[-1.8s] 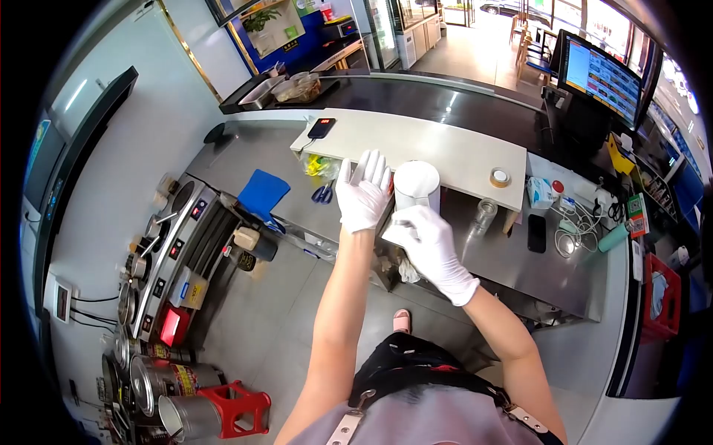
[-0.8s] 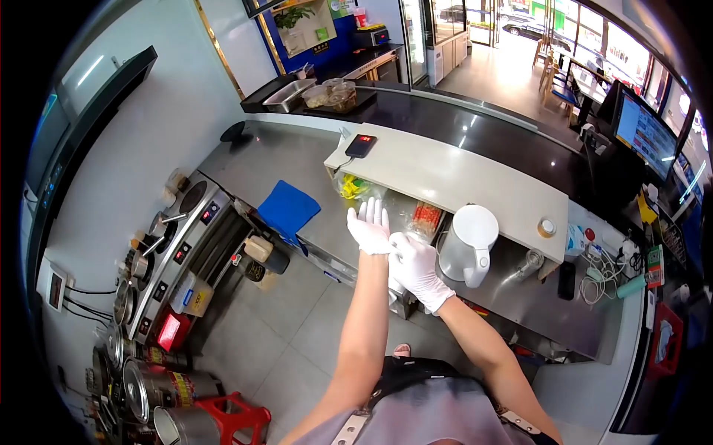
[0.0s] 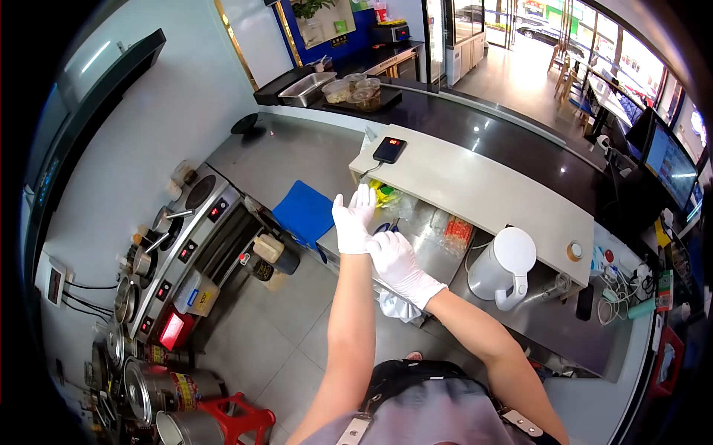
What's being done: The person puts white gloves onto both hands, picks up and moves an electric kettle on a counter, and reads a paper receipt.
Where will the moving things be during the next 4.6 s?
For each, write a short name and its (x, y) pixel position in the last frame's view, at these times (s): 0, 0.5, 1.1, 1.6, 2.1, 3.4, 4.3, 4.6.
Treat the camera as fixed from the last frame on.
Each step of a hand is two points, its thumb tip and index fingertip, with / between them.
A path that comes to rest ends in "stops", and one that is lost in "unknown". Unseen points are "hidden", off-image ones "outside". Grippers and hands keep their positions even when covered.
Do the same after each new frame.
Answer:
white electric kettle: (504, 266) (504, 266) (509, 257) (546, 262) (585, 305) (586, 312) stops
left hand: (337, 192)/(357, 185) (394, 216)/(394, 210) (400, 302)/(409, 309) (436, 295)/(439, 302) (436, 294)/(436, 298) (434, 312)/(433, 315) (439, 318)/(422, 302) (441, 320)/(428, 306)
right hand: (371, 254)/(371, 247) (458, 290)/(466, 277) (512, 278)/(518, 283) (560, 292)/(567, 290) (599, 325)/(602, 324) stops

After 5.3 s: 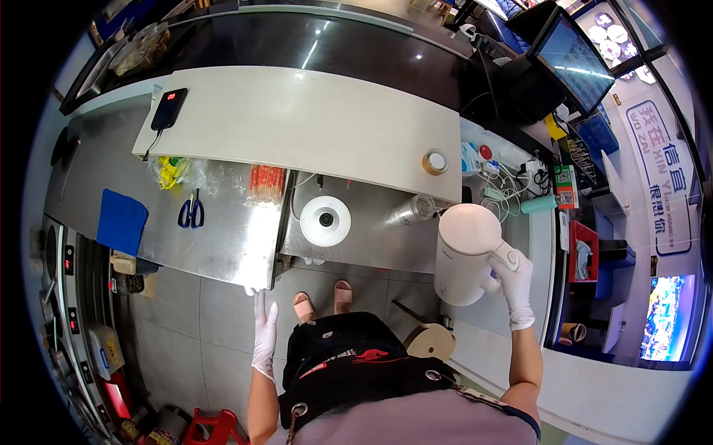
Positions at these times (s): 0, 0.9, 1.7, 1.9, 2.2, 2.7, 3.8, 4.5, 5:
white electric kettle: (467, 253) (465, 251) (464, 251) (463, 252) (461, 253) (459, 253) (398, 237) (339, 211) (334, 208)
right hand: (493, 261)/(496, 258) (491, 258)/(495, 256) (489, 258)/(493, 255) (488, 257)/(492, 255) (487, 256)/(490, 255) (484, 255)/(489, 254) (438, 266)/(441, 257) (358, 250)/(366, 243) (351, 242)/(366, 231)

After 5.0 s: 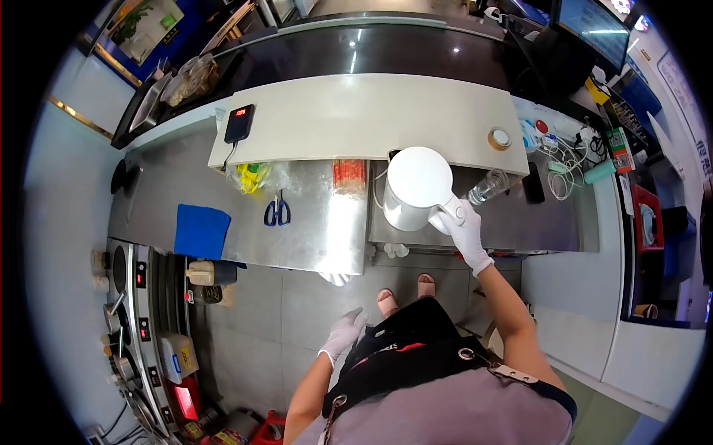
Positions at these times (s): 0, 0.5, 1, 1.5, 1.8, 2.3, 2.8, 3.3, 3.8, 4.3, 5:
clear glass bottle: (488, 187) (489, 185) (544, 207) (599, 201) stops
roll of brown tape: (499, 138) (499, 138) (499, 138) (499, 138) (499, 138) (499, 138) (572, 181) (590, 226) stops
left hand: (364, 315)/(359, 310) (363, 313)/(357, 310) (420, 303)/(411, 302) (419, 303)/(410, 296) (433, 297)/(423, 294) (437, 308)/(425, 310) (442, 307)/(432, 312) (462, 285)/(450, 288) (424, 280)/(430, 275) (433, 296)/(438, 296) (424, 306)/(427, 306)
right hand: (438, 215)/(450, 205) (479, 188)/(510, 181) (554, 205)/(569, 199) (604, 192)/(616, 200) (606, 185)/(616, 195) (563, 148)/(568, 139) (575, 182)/(580, 181) (596, 213)/(604, 220) (536, 187)/(550, 178) (523, 183)/(544, 169) (526, 182)/(545, 173)

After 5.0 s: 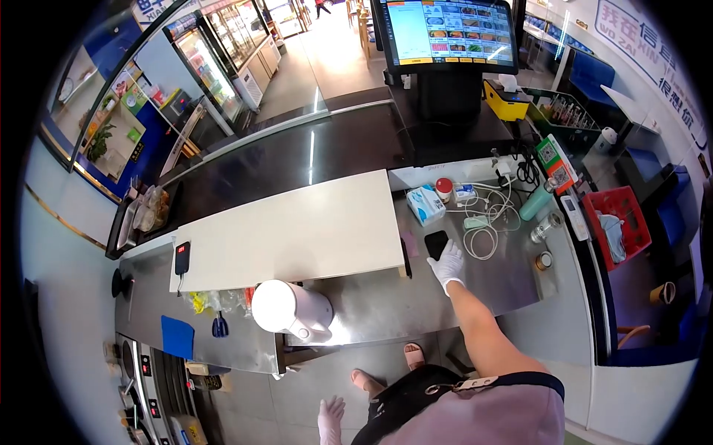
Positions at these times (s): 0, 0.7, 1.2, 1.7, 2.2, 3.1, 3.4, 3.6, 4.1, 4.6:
white paper receipt: (508, 82) (508, 82) (508, 82) (508, 82) (512, 82) (502, 116) (399, 227) (336, 322) outside outside
left hand: (321, 399)/(336, 396) (201, 404)/(205, 384) (287, 363)/(299, 345) (384, 239)/(384, 234) (399, 240)/(391, 227) (400, 235)/(390, 225) (382, 249)/(392, 236) (289, 336)/(304, 307) outside outside
right hand: (431, 257)/(454, 239) (253, 422)/(251, 418) (393, 239)/(387, 240) (536, 99)/(533, 101) (518, 80)/(522, 80) (505, 117)/(502, 109) (415, 217)/(389, 200) (353, 318)/(324, 310) outside outside

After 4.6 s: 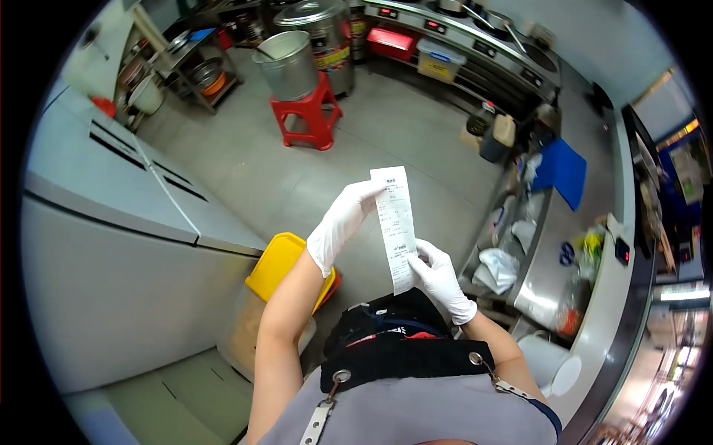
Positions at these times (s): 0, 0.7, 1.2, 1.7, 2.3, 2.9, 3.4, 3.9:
white paper receipt: (396, 229) (364, 214) (337, 222) (294, 254) hidden hidden hidden hidden
left hand: (382, 184)/(394, 183) (355, 199)/(354, 199) (326, 215)/(330, 210) (291, 262)/(292, 267) (312, 191)/(320, 194) (379, 87)/(379, 83) (393, 81)/(388, 79) (397, 53)/(391, 56)
right hand: (410, 257)/(405, 241) (358, 188)/(351, 192) (330, 201)/(323, 202) (342, 190)/(340, 191) (373, 126)/(368, 131) (361, 55)/(365, 56) (395, 38)/(394, 41) (389, 24)/(390, 24)

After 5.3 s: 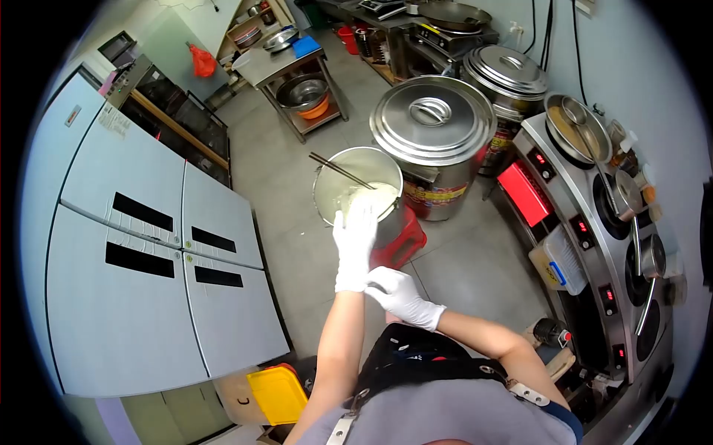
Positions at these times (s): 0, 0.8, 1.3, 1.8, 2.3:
left hand: (335, 213)/(353, 199) (191, 246)/(194, 231) (189, 170)/(200, 165) (225, 113)/(233, 114) (194, 83)/(203, 77)
right hand: (367, 288)/(368, 281) (205, 263)/(205, 261) (190, 191)/(191, 188) (220, 114)/(219, 113) (229, 61)/(237, 63)

